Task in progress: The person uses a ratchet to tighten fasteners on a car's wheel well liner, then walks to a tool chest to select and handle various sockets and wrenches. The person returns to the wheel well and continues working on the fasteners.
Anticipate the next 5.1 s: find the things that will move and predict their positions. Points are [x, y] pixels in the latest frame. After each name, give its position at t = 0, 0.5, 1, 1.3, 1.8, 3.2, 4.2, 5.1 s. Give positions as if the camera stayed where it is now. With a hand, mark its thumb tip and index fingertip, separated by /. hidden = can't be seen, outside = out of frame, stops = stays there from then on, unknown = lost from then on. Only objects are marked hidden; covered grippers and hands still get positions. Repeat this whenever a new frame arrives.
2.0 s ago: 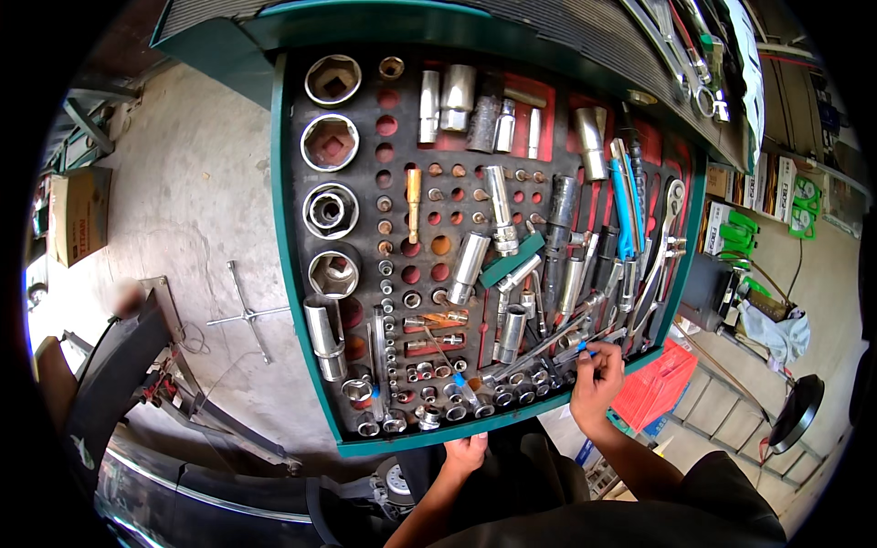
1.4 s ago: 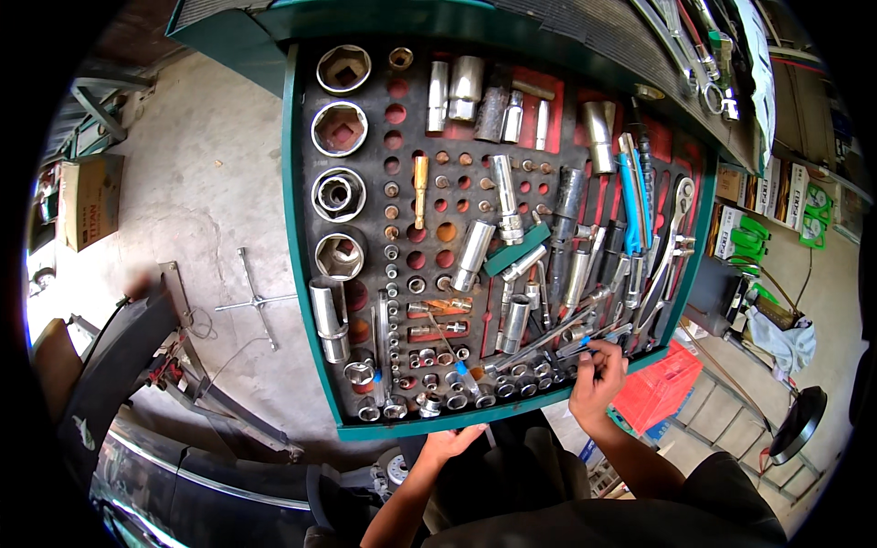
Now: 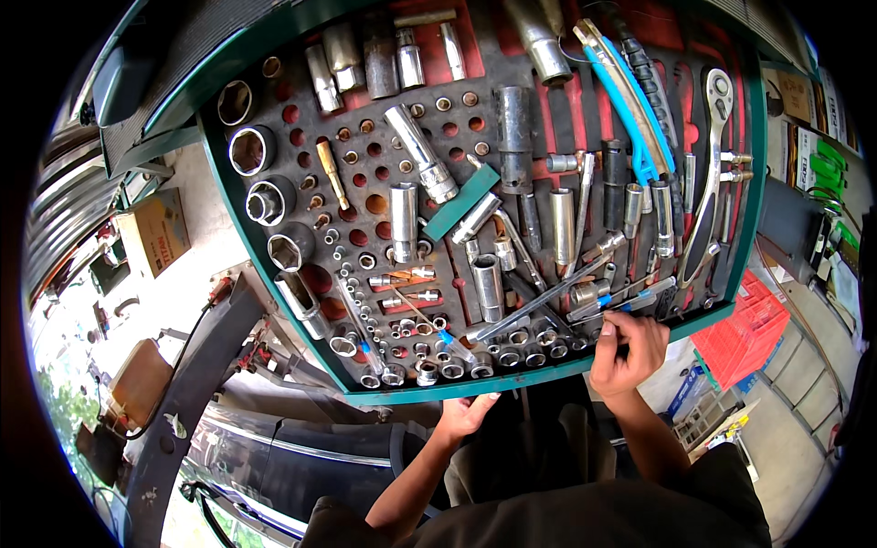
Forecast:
left hand: [495, 391]/[495, 384] [505, 392]/[507, 385] [518, 388]/[520, 380] [519, 388]/[522, 378] [519, 388]/[521, 380] [287, 364]/[300, 345] [263, 345]/[270, 317] [258, 344]/[267, 324]
right hand: [610, 324]/[610, 312] [615, 325]/[614, 313] [618, 321]/[617, 311] [615, 323]/[616, 311] [611, 326]/[611, 314] [587, 322]/[595, 311] [610, 344]/[638, 321] [618, 353]/[633, 340]

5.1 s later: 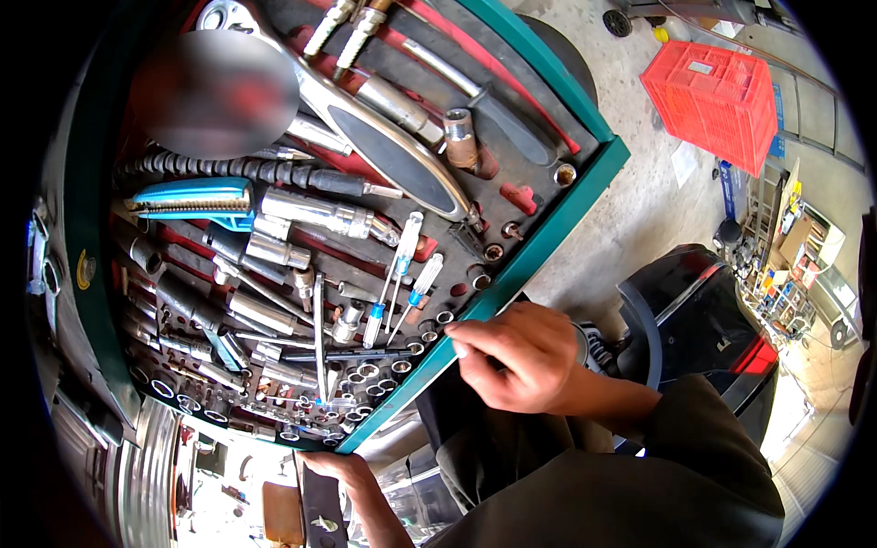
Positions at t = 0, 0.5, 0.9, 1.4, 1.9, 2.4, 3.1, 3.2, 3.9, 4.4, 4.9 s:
green drawer of sockets: [281, 260] [281, 260] [281, 260] [281, 260] [281, 260] [281, 260] [281, 260] [281, 260] [281, 260] [293, 275] [264, 272]
chrome ratchet with black grip: [336, 112] [336, 112] [336, 112] [326, 95] [307, 93] [286, 123] [283, 142] [284, 143] [310, 77] stops
left hand: [297, 443]/[299, 424] [298, 445]/[302, 424] [301, 442]/[306, 426] [303, 443]/[310, 429] [304, 442]/[310, 427] [301, 443]/[309, 426] [296, 447]/[302, 429] [296, 447]/[300, 427] [310, 446]/[310, 428] [319, 438]/[323, 425] [287, 427]/[281, 417]
right hand: [467, 338]/[456, 328] [507, 240]/[491, 224] [474, 168]/[469, 148] [425, 198]/[447, 154] [432, 213]/[445, 169] [412, 265]/[409, 238] [401, 302]/[381, 280] [400, 303]/[372, 278] [432, 230]/[449, 227] [461, 263]/[467, 257] [430, 260]/[421, 230]

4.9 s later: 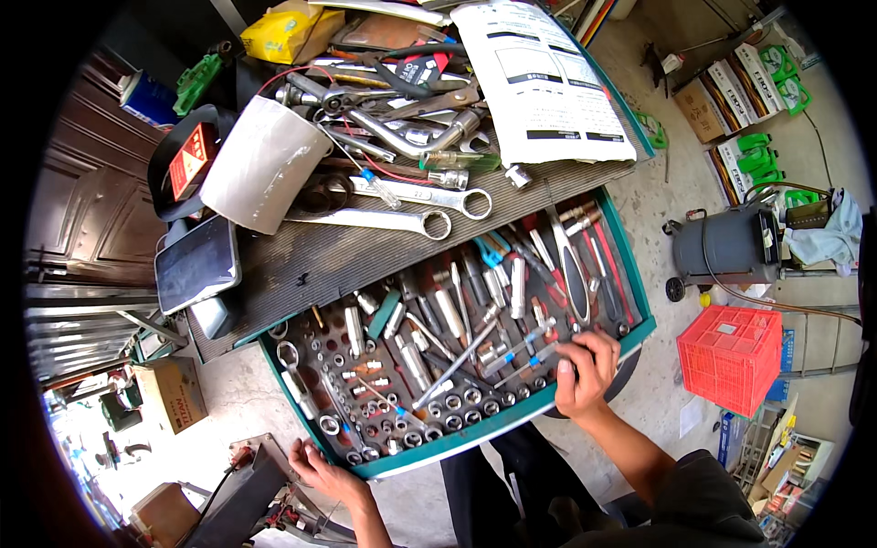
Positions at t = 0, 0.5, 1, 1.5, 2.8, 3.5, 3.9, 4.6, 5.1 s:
green drawer of sockets: [452, 322] [426, 274] [399, 228] stops
green drawer of wrenches: hidden hidden [404, 248] [435, 255] [473, 333] [482, 330] stops
left hand: [304, 450]/[300, 440] [260, 359]/[240, 358] [335, 317]/[319, 302] [324, 331]/[311, 312] [394, 465]/[379, 448] [389, 468]/[372, 450] stops
right hand: [561, 361]/[562, 345] [484, 275]/[485, 267] [464, 267]/[456, 237] [465, 285]/[471, 272] [528, 440]/[535, 421] [524, 443]/[527, 426] [524, 444]/[528, 427] [516, 434]/[530, 423] [518, 436]/[529, 425]

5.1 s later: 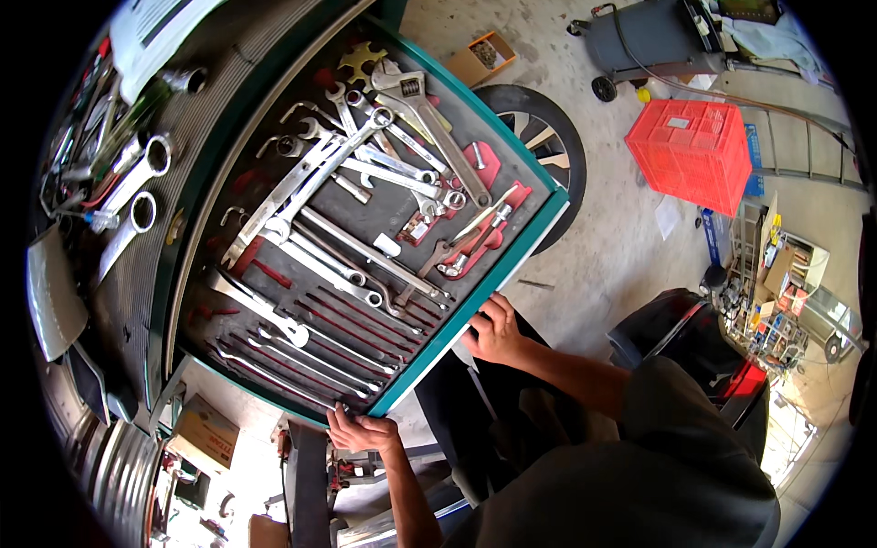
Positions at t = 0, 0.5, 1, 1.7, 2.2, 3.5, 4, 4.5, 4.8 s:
green drawer of wrenches: [363, 233] [370, 253] [328, 234] [259, 234] stops
green drawer of screwdrivers and hex keys: hidden hidden hidden [315, 221] [357, 252] [375, 269] stops
left hand: [358, 416]/[334, 405] [358, 415]/[334, 407] [261, 374]/[242, 383] [293, 299]/[259, 292] [379, 350]/[360, 344] [334, 385]/[340, 383] [333, 384]/[340, 382] [333, 382]/[337, 383] [332, 381]/[333, 384]
right hand: [465, 323]/[467, 313] [470, 323]/[466, 315] [380, 267]/[358, 245] [333, 231]/[315, 194] [424, 270]/[427, 264] [442, 283]/[429, 276] [431, 286]/[427, 275] stops

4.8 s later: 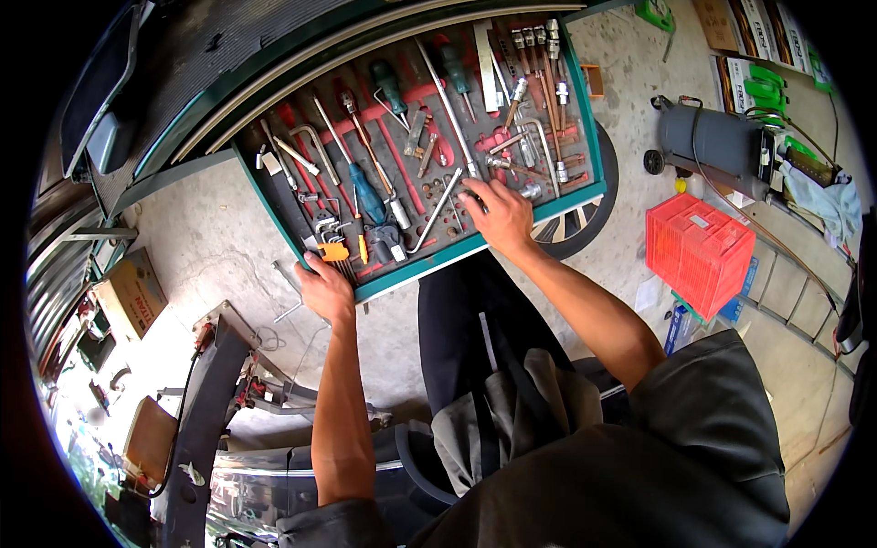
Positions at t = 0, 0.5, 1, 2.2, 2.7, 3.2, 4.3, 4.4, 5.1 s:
green drawer of screwdrivers and hex keys: [422, 151] [422, 151] [422, 151] [422, 151] [505, 97] [446, 114] [418, 100] [418, 100] [394, 31]
small bit socket: hidden [471, 189] [474, 182] hidden hidden [570, 369] [568, 367] [568, 368] hidden
left hand: [309, 250]/[302, 262] [308, 251]/[302, 263] [309, 250]/[303, 261] [273, 225]/[252, 206] [361, 202]/[354, 180] [360, 197]/[356, 176] [354, 188]/[348, 167] [352, 187]/[346, 167] [262, 163]/[250, 145]
right hand: [464, 198]/[470, 184] [462, 189]/[468, 185] [469, 187]/[479, 182] [465, 171]/[473, 175] [532, 358]/[532, 356] [571, 369]/[572, 369] [571, 368]/[568, 368] [571, 368]/[568, 368] [539, 369]/[538, 364]

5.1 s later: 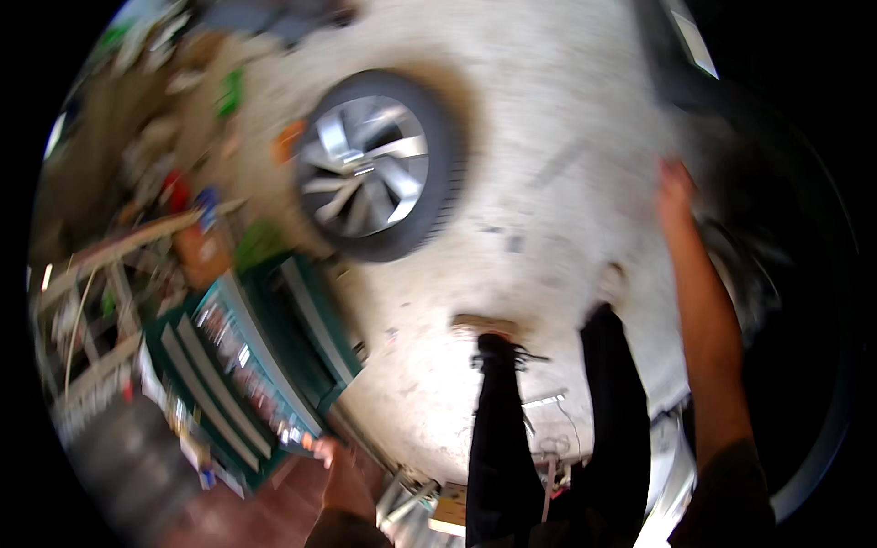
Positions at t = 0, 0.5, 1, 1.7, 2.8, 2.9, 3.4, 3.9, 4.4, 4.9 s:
green drawer of sockets: hidden [205, 422] [205, 422] [255, 428] [263, 422] [263, 421] [268, 417] stops
green drawer of screwdrivers and hex keys: [254, 363] [251, 395] [253, 412] hidden hidden hidden hidden hidden hidden hidden
small bit socket: hidden hidden hidden hidden [311, 422] [311, 421] [314, 423] [302, 427] [291, 431] [283, 434]
left hand: [327, 428]/[315, 431] [336, 447]/[334, 452] [344, 436]/[335, 440] [320, 447]/[329, 461] [327, 486]/[339, 464] [328, 485]/[341, 463] [336, 484]/[346, 464] [345, 478]/[360, 461] [339, 478]/[352, 460] [348, 478]/[360, 460]
right hand: [673, 160]/[667, 158] [514, 432]/[516, 429] [334, 402]/[333, 395] [260, 421]/[250, 418] [322, 420]/[302, 415] [323, 420]/[303, 414] [328, 421]/[308, 413] [285, 469]/[285, 475] [285, 443]/[276, 445] [284, 434]/[276, 435]

